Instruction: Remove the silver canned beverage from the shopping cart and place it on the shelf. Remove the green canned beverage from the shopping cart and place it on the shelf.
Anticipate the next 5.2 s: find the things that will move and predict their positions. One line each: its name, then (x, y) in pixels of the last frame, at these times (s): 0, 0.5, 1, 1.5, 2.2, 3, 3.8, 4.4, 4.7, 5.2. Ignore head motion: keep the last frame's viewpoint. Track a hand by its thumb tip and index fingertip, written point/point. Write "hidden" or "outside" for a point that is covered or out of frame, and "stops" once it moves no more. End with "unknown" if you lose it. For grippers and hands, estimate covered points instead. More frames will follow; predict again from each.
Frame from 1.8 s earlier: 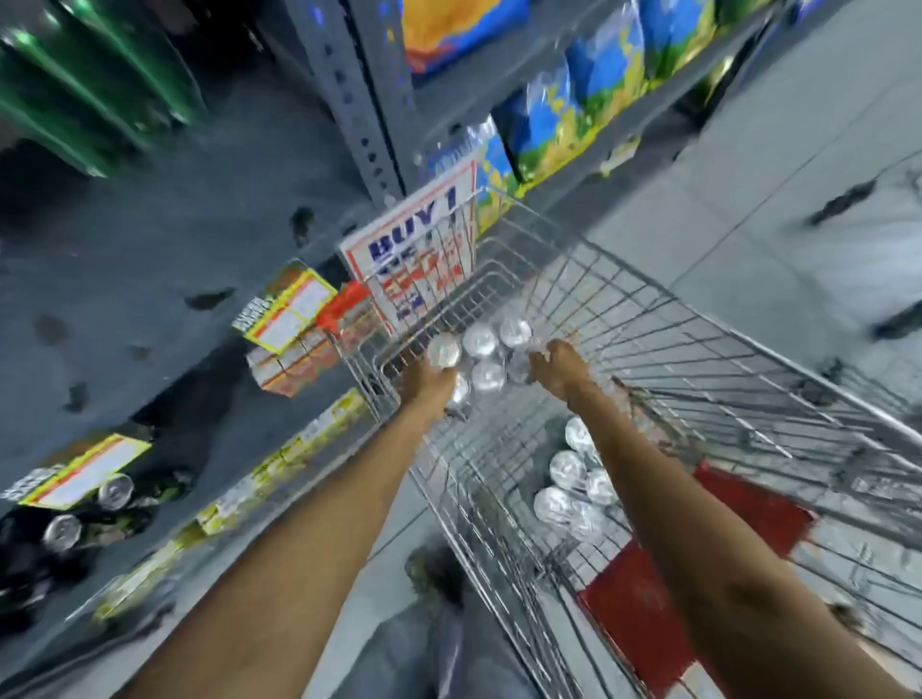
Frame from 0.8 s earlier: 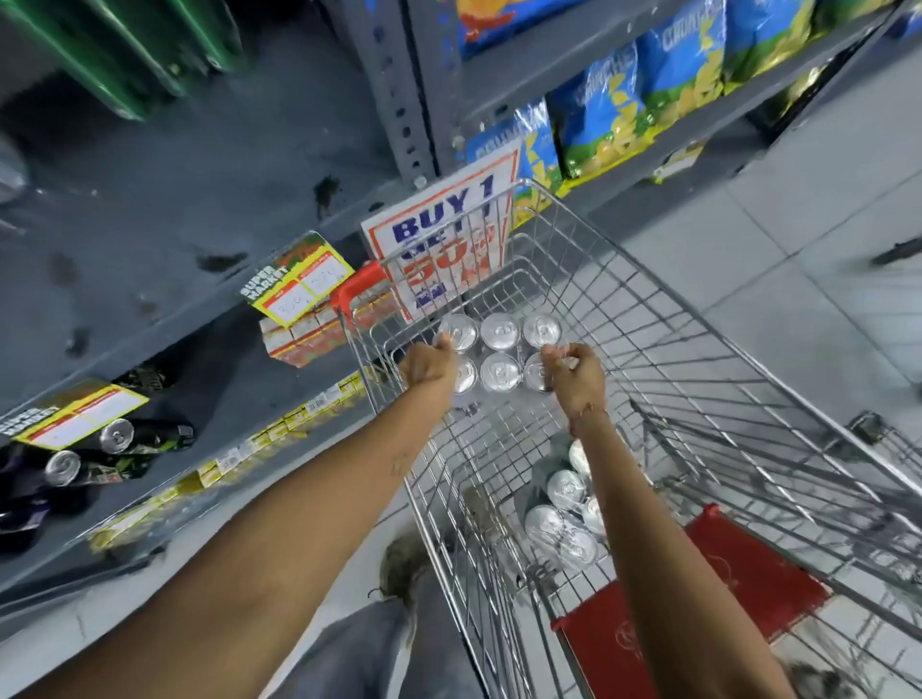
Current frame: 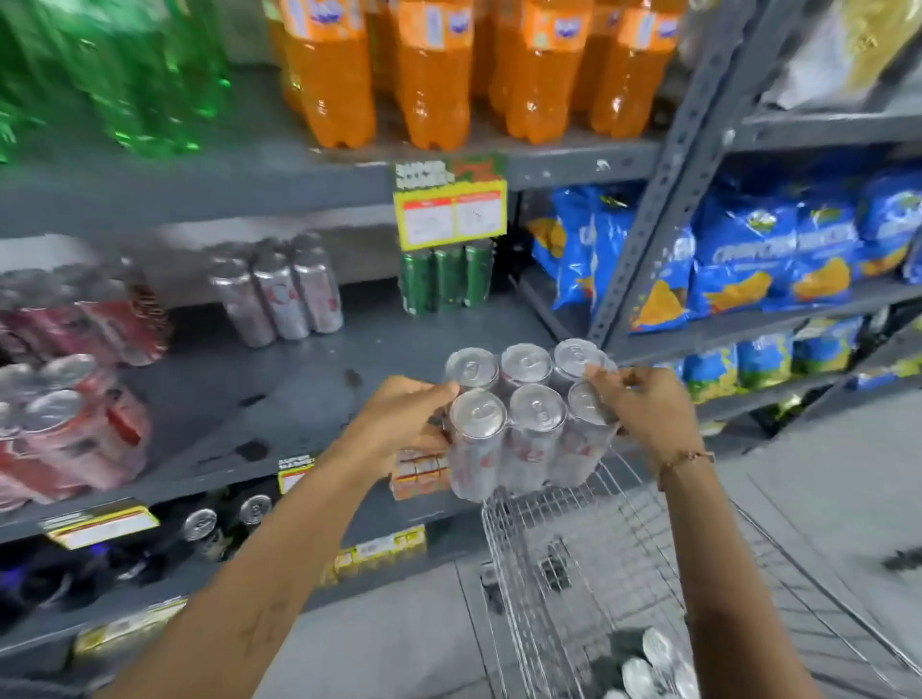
six-pack of silver Diet Coke cans: (529, 418) (340, 376) (296, 371) (295, 372) (254, 378) stops
six-pack of green cans: (648, 672) (648, 672) (648, 672) (648, 672) (648, 672) (651, 689) (659, 554) (524, 377) (470, 340) (451, 329)
left hand: (459, 388)/(462, 409) (215, 363)/(229, 384) (178, 351)/(196, 380) (196, 366)/(180, 369) (623, 537)/(618, 540) outside (613, 529)/(620, 536) (461, 361)/(461, 365) (412, 331)/(412, 331) (395, 324)/(399, 324)
right hand: (586, 364)/(599, 403) (357, 314)/(375, 350) (307, 310)/(310, 337) (316, 319)/(316, 328) (667, 535)/(665, 546) (665, 655)/(676, 645) (703, 547)/(725, 589) (598, 319)/(625, 364) (524, 282)/(534, 313) (493, 275)/(499, 305)

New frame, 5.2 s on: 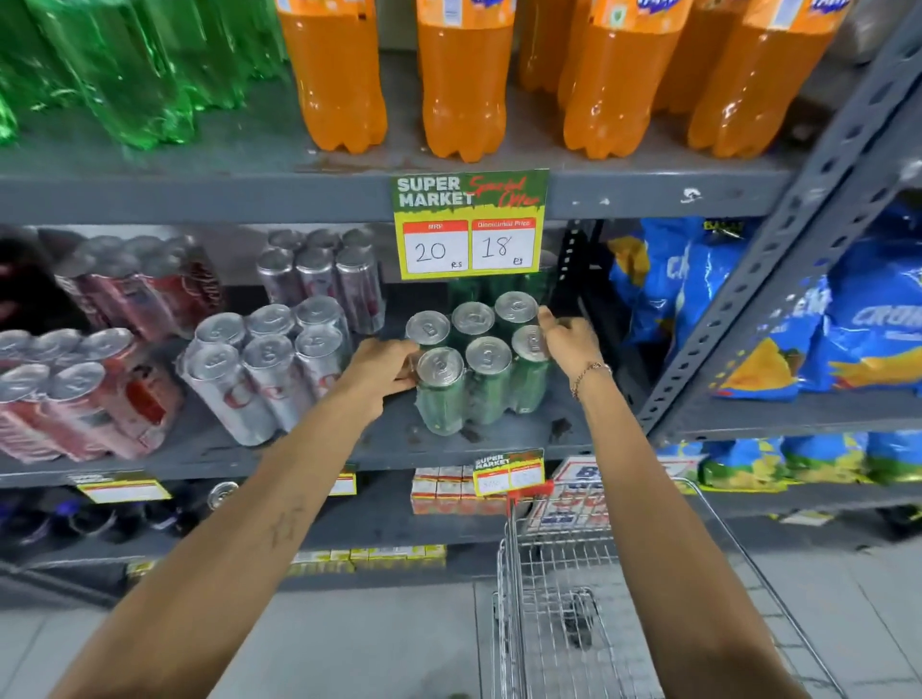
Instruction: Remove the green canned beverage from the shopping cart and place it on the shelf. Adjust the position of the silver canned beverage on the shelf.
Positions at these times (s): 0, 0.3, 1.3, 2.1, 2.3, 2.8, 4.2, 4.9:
six-pack of silver Diet Coke cans: (268, 366) (268, 366) (268, 366) (268, 366) (268, 366) (268, 366) (268, 366) (327, 360)
six-pack of green cans: (480, 362) (478, 363) (478, 361) (516, 361) (512, 364) (512, 370) (522, 373) (522, 373)
left hand: (415, 348)/(417, 349) (417, 342)/(420, 345) (460, 424)/(428, 371) (491, 406)/(467, 369) (488, 409)/(465, 373) (485, 417)/(463, 378) (253, 411)/(259, 398) (171, 360)/(236, 355)
right hand: (540, 306)/(542, 343) (535, 314)/(535, 350) (520, 410)/(522, 359) (549, 416)/(557, 373) (547, 421)/(554, 375) (545, 430)/(554, 386) (410, 433)/(398, 419) (289, 409)/(328, 357)

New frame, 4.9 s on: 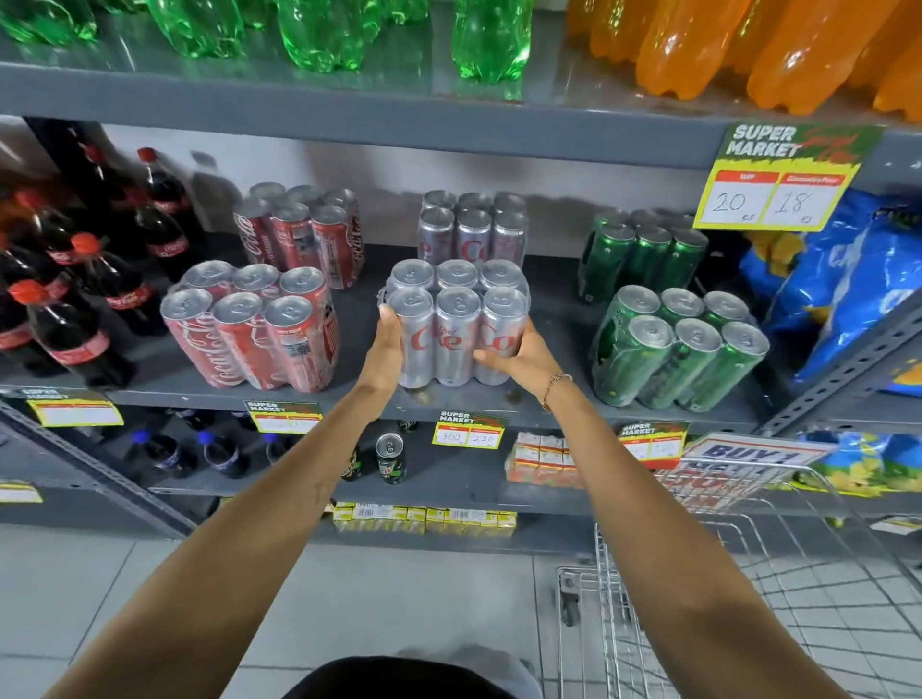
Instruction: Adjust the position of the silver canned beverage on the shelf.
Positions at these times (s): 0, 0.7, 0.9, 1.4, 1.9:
right hand: (470, 357)/(495, 312) (475, 368)/(502, 327) (478, 368)/(503, 329) stops

